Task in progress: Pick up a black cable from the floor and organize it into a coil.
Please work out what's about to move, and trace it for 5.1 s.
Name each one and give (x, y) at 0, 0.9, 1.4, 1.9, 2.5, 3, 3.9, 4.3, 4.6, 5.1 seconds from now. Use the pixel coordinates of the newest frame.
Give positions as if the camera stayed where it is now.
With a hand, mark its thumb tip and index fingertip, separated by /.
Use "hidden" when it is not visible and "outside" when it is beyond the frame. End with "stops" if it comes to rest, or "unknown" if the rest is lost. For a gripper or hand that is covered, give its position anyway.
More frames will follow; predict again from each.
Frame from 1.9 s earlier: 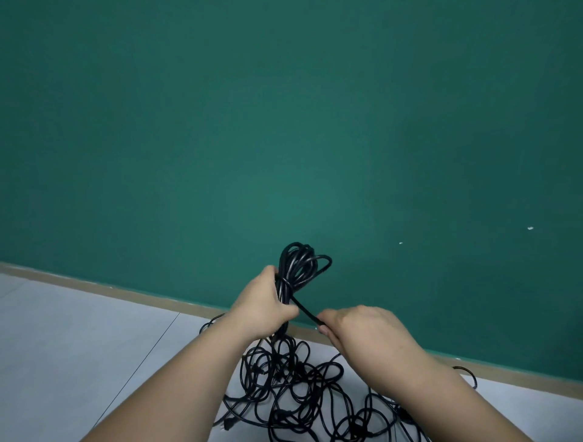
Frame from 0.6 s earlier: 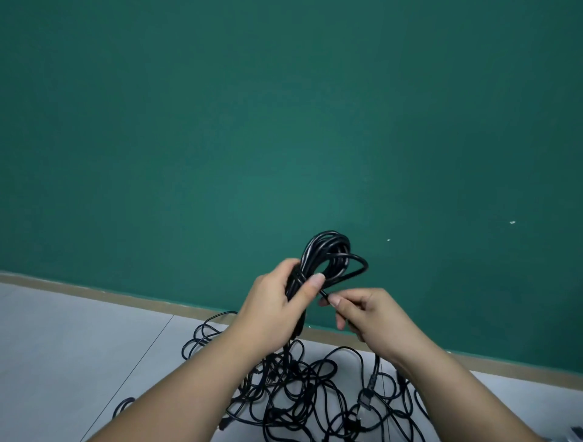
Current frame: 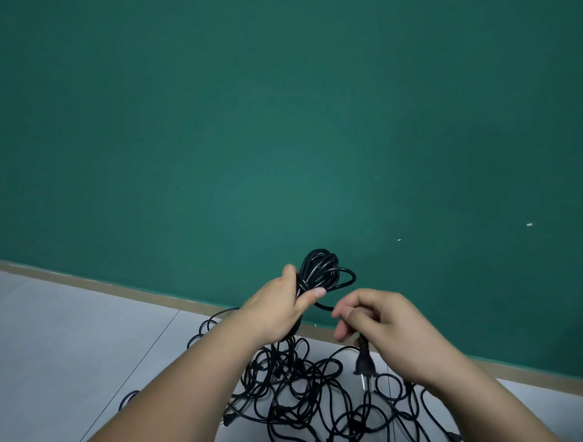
bundled black power cable: (314, 278) (379, 324) (363, 296) (373, 313) (377, 299) (318, 264) (357, 274) (354, 258) (341, 255) (323, 262)
left hand: (323, 288)/(299, 285) (378, 333)/(349, 328) (353, 294)/(340, 313) (373, 316)/(340, 320) (356, 290)/(356, 311) (305, 252)/(323, 268) (344, 271)/(328, 278) (344, 257)/(328, 268) (330, 248)/(327, 267) (313, 239)/(351, 257)
right hand: (347, 306)/(335, 316) (378, 277)/(370, 290) (375, 284)/(368, 274) (369, 266)/(382, 298) (378, 278)/(358, 278) (352, 286)/(349, 268) (361, 285)/(353, 288) (377, 261)/(369, 253) (361, 266)/(350, 257) (357, 263)/(347, 252)

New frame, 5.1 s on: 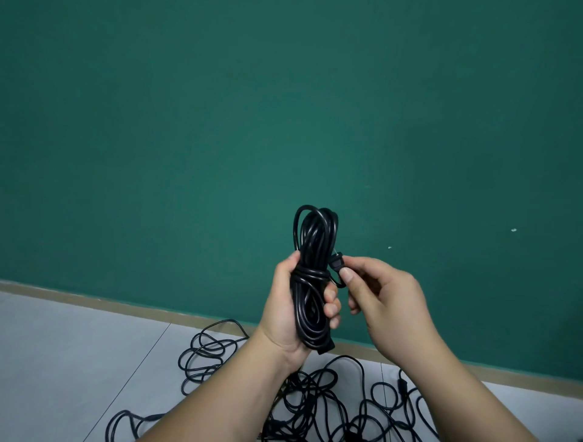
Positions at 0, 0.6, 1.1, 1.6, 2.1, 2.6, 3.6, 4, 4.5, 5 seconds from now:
bundled black power cable: (312, 273) (335, 276) (355, 276) (349, 262) (340, 261) (352, 261) (343, 265) (363, 296) (367, 300) (361, 299)
left hand: (302, 250)/(340, 268) (320, 254)/(353, 273) (344, 252)/(356, 271) (348, 267)/(346, 269) (349, 267)/(337, 271) (354, 266)/(348, 279) (347, 269)/(348, 274) (387, 319)/(379, 287) (377, 333)/(375, 310) (376, 315)/(359, 298)
right hand: (346, 274)/(336, 263) (359, 265)/(346, 256) (371, 271)/(362, 259) (367, 272)/(358, 261) (373, 264)/(351, 260) (369, 267)/(356, 260) (382, 259)/(370, 232) (374, 262)/(369, 261) (379, 259)/(375, 262) (378, 260)/(364, 253)

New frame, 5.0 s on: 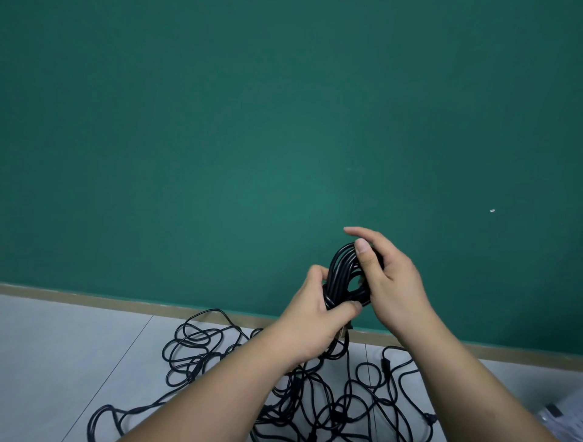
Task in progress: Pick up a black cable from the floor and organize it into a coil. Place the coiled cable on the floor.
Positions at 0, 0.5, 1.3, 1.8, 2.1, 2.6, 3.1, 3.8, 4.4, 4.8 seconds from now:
bundled black power cable: (342, 283) (353, 296) (411, 372) outside outside outside outside outside stops
loose black power cable: hidden hidden (387, 404) (387, 404) (387, 404) (387, 404) (387, 404) (387, 404) (387, 404) (400, 383)
left hand: (358, 299)/(341, 282) (360, 318)/(342, 300) (429, 405)/(425, 392) outside outside outside outside outside (354, 438)/(345, 402) (364, 406)/(357, 377)
right hand: (360, 242)/(346, 236) (346, 254)/(352, 272) (428, 336)/(418, 357) outside outside outside outside outside (408, 435)/(422, 419) (417, 397)/(431, 387)

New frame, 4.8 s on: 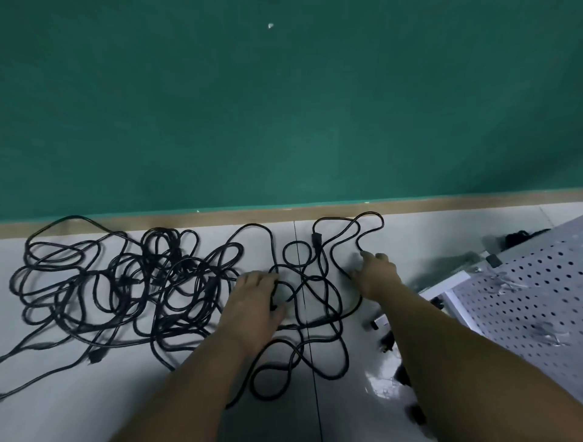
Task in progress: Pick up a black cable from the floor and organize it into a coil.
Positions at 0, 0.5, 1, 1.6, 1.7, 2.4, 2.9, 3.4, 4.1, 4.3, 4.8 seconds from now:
loose black power cable: (332, 255) (335, 253) (270, 180) hidden hidden (7, 117) outside outside (205, 111) (206, 125) (177, 130)
left hand: (286, 298)/(278, 267) (293, 286)/(287, 260) (264, 235)/(251, 197) unknown
right hand: (350, 268)/(365, 254) (367, 252)/(353, 250) (311, 186)/(302, 185) unknown

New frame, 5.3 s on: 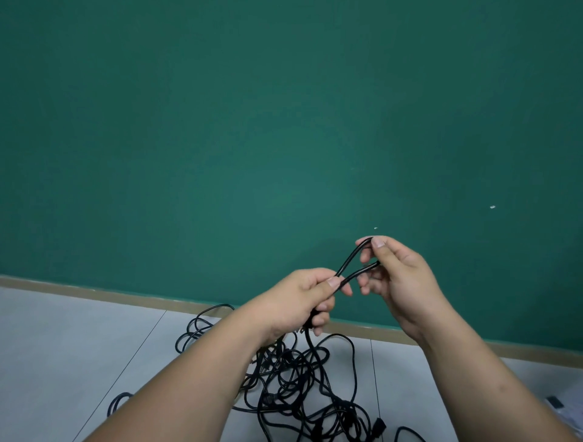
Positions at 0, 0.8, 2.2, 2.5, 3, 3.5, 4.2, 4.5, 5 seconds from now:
loose black power cable: (346, 273) (303, 250) (297, 248) (299, 245) (274, 237) (308, 239) (325, 245) (334, 254) (338, 254)
left hand: (339, 279)/(348, 294) (309, 254)/(318, 252) (303, 252)/(315, 244) (303, 248)/(315, 244) (277, 230)/(290, 226) (296, 246)/(306, 247) (317, 258)/(321, 259) (332, 256)/(340, 258) (338, 255)/(344, 261)
right hand: (373, 241)/(357, 247) (332, 270)/(312, 301) (325, 288)/(324, 294) (331, 284)/(330, 288) (323, 338)/(328, 350) (362, 217)/(353, 228) (353, 244)/(347, 233) (363, 232)/(356, 229) (369, 232)/(354, 233)

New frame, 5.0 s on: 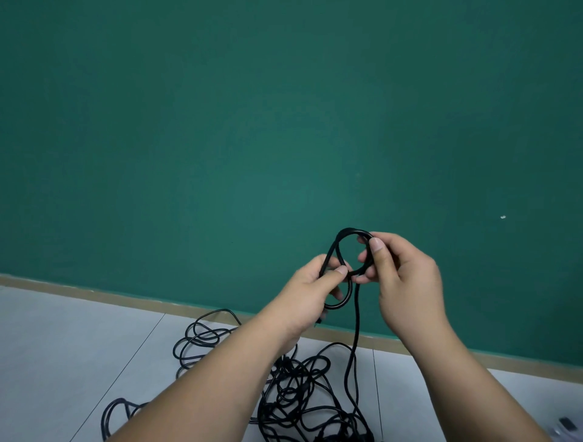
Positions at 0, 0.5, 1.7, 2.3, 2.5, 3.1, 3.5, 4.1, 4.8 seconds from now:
loose black power cable: (343, 264) (356, 266) (335, 277) (249, 236) (307, 254) (320, 265) (317, 251) (336, 256) (343, 273)
left hand: (343, 266)/(350, 271) (358, 270)/(360, 276) (343, 274)/(355, 287) (258, 234)/(268, 233) (308, 259)/(318, 260) (321, 261)/(334, 265) (320, 258)/(329, 259) (330, 260)/(345, 261) (335, 255)/(340, 272)
right hand: (377, 242)/(361, 243) (387, 236)/(373, 241) (368, 245)/(356, 237) (338, 284)/(334, 292) (341, 263)/(334, 261) (341, 270)/(341, 282) (372, 227)/(358, 236) (373, 239)/(368, 238) (367, 235)/(358, 232)

